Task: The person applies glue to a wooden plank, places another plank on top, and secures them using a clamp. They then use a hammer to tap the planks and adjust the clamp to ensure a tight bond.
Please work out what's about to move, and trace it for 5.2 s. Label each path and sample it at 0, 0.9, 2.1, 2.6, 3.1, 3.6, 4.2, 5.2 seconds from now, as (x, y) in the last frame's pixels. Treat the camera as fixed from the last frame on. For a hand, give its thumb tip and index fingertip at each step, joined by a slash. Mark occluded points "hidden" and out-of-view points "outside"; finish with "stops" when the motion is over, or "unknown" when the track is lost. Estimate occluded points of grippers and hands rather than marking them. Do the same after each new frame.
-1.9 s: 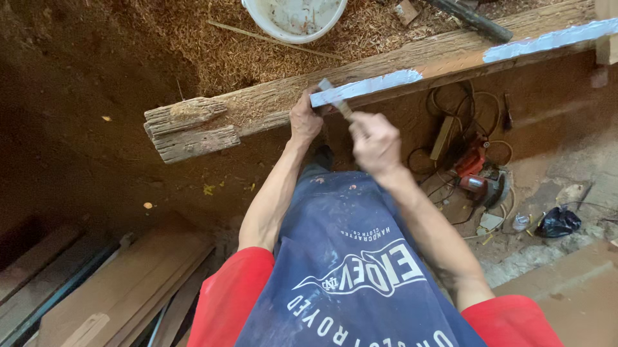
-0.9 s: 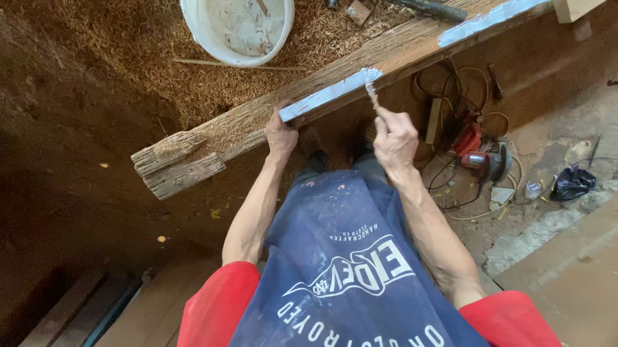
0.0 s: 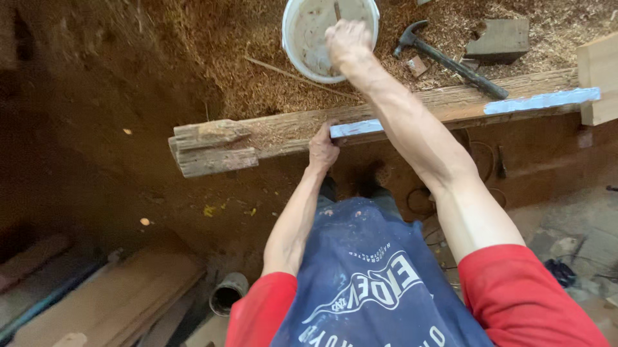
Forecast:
glue spreading stick: hidden (427, 141) (433, 130) (418, 137) (370, 142) (353, 143) (389, 112) (380, 130)
narrow weathered plank with glued edge: (465, 116) (435, 125) (438, 114) (445, 114) stops
left hand: (344, 137)/(336, 120) (330, 139)/(325, 121) (330, 135)/(325, 118) (331, 135)/(326, 117) (330, 136)/(324, 119) stops
right hand: (343, 41)/(346, 39) (430, 165)/(435, 160) (431, 152)/(434, 145) (424, 156)/(427, 149) (378, 160)/(379, 155) (357, 163)/(358, 155) (417, 96)/(416, 107) (395, 146)/(392, 140)

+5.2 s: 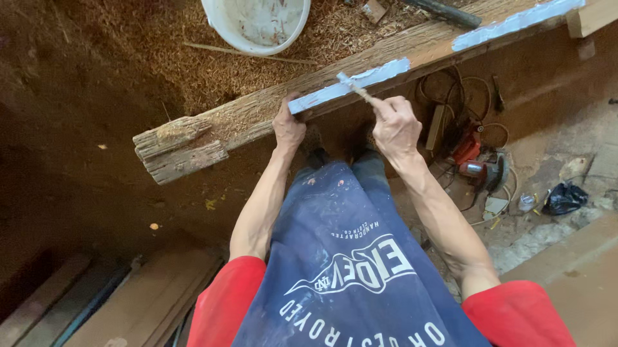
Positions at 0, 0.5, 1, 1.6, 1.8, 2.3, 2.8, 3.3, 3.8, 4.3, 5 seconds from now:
glue spreading stick: (359, 91) (337, 117) (332, 114) (294, 49) (281, 26) (529, 43) (474, 91) (484, 86) (483, 84) (517, 67) (519, 66)
narrow weathered plank with glued edge: (434, 57) (433, 58) (428, 63) (438, 59) (426, 69) (427, 73) (423, 74) stops
left hand: (309, 110)/(297, 93) (309, 110)/(298, 93) (305, 114)/(299, 98) (317, 116)/(307, 102) (308, 120)/(296, 106) (312, 119)/(304, 104) (317, 125)/(305, 108) (314, 122)/(304, 105) (310, 120)/(301, 101) stops
right hand: (380, 105)/(375, 99) (353, 130)/(349, 124) (356, 118)/(352, 114) (282, 31)/(279, 28) (309, 30)/(310, 26) (537, 75)/(533, 63) (486, 109)/(488, 102) (497, 110)/(499, 103) (485, 106)/(488, 100) (509, 90)/(515, 84) (519, 87)/(523, 82)

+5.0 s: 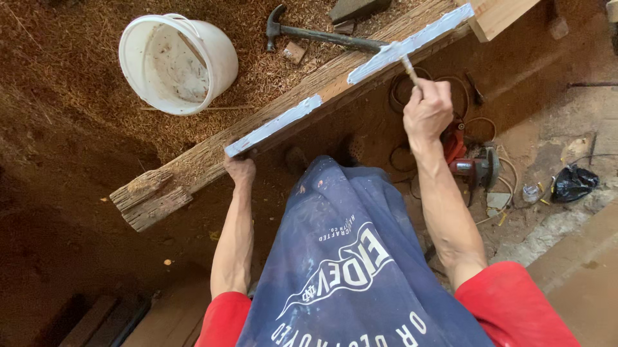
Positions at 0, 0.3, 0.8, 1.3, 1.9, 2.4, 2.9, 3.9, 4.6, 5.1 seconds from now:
glue spreading stick: (409, 69) (412, 63) (456, 21) (225, 83) (230, 86) (234, 89) (402, 48) (464, 40) (426, 58) (376, 89)
narrow weathered plank with glued edge: (344, 85) (344, 84) (342, 89) (367, 82) (356, 84) (361, 79) (350, 92) (332, 93) (335, 90) (337, 95)
left hand: (254, 149)/(239, 137) (255, 148)/(240, 134) (255, 147)/(242, 137) (274, 144)/(265, 137) (274, 142)/(261, 135) (273, 144)/(261, 136) (259, 151)/(246, 143) (238, 140)/(230, 132) (249, 137)/(237, 130) (249, 145)/(240, 139)
right hand: (416, 88)/(418, 83) (415, 84)/(419, 76) (455, 53)/(461, 45) (242, 72)/(242, 70) (231, 70)/(237, 67) (257, 86)/(253, 80) (407, 72)/(408, 63) (470, 59)/(470, 52) (437, 77)/(435, 69) (394, 101)/(391, 95)

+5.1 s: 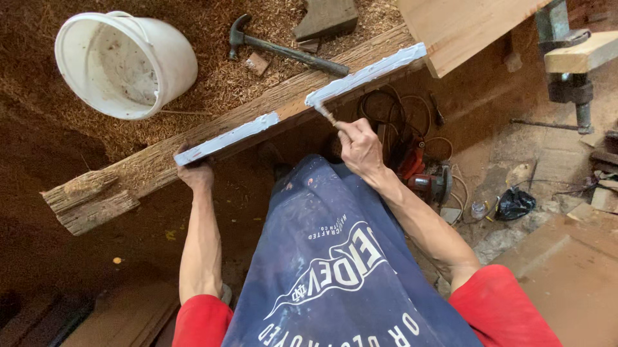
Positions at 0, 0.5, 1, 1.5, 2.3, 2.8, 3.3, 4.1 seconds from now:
glue spreading stick: (328, 116) (420, 43) (324, 87) (385, 86) (429, 73) (361, 93) (322, 110) (354, 103)
narrow weathered plank with glued edge: (297, 109) (303, 110) (305, 108) (303, 107) (297, 101) (300, 99) (306, 99) (307, 96)
left hand: (198, 151)/(187, 144) (205, 157)/(189, 149) (206, 154)/(189, 147) (212, 153)/(188, 145) (204, 145)/(190, 137) (204, 147)/(188, 137) stops
right hand: (344, 130)/(342, 123) (430, 19)/(433, 32) (351, 81)/(344, 81) (393, 108)/(392, 99) (431, 97)/(431, 88) (368, 113)/(367, 105) (334, 130)/(332, 122) (361, 128)/(360, 119)

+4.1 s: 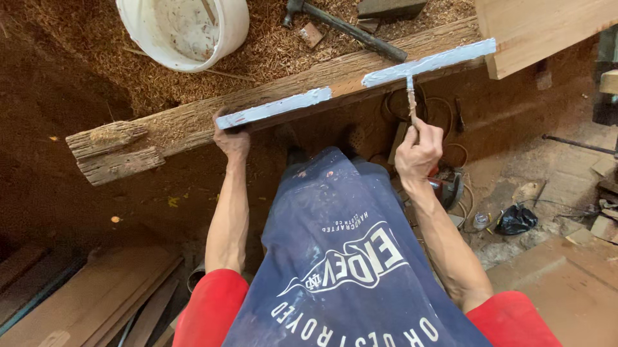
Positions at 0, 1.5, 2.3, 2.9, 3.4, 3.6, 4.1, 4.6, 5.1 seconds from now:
glue spreading stick: (412, 101) (290, 119) (216, 6) stops
narrow weathered plank with glued edge: (354, 87) (365, 84) (339, 86) (437, 81) outside outside outside outside outside
left hand: (244, 120)/(227, 108) (257, 122)/(233, 106) (245, 139)/(235, 126) (314, 165)/(299, 156) (429, 56)/(432, 69) (455, 26)/(439, 45) outside/(459, 12) (475, 26)/(457, 44) (540, 65)/(502, 53)
right hand: (413, 129)/(415, 119) (296, 138)/(292, 129) (385, 89)/(386, 87) (485, 94)/(494, 59) outside outside outside outside outside

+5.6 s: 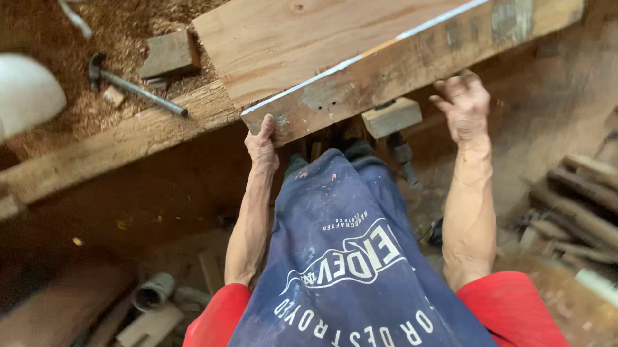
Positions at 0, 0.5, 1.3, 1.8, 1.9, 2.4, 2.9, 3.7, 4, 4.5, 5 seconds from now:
narrow weathered plank with glued edge: (404, 66) (387, 82) (390, 68) (411, 75) (407, 73) (397, 41) (395, 44) (429, 64) (444, 74) (437, 69) (416, 77)
wide pale wooden board: (314, 34) (314, 34) (314, 34) (314, 34) (314, 34) (348, 7) outside (368, 9) stops
metal bar clamp with wooden jaw block: (392, 120) (396, 128) (400, 119) (401, 123) (401, 118) (409, 126) stops
left hand: (269, 117)/(267, 113) (270, 105)/(269, 107) (272, 102)/(272, 103) (276, 106)/(276, 105) (275, 107)/(273, 104) (269, 124)/(270, 124) (283, 138)/(279, 135) (312, 125)/(300, 119) (320, 139)/(313, 131) (317, 132)/(306, 124) (307, 126)/(301, 125)
right hand: (456, 80)/(453, 74) (429, 169)/(420, 165) (407, 194)/(408, 189) (366, 181)/(368, 169) (391, 164)/(385, 159) (392, 69)/(400, 74) (406, 46)/(403, 39) (536, 67)/(494, 59) (532, 60)/(505, 53) (511, 47)/(491, 41) (486, 61)/(473, 61)

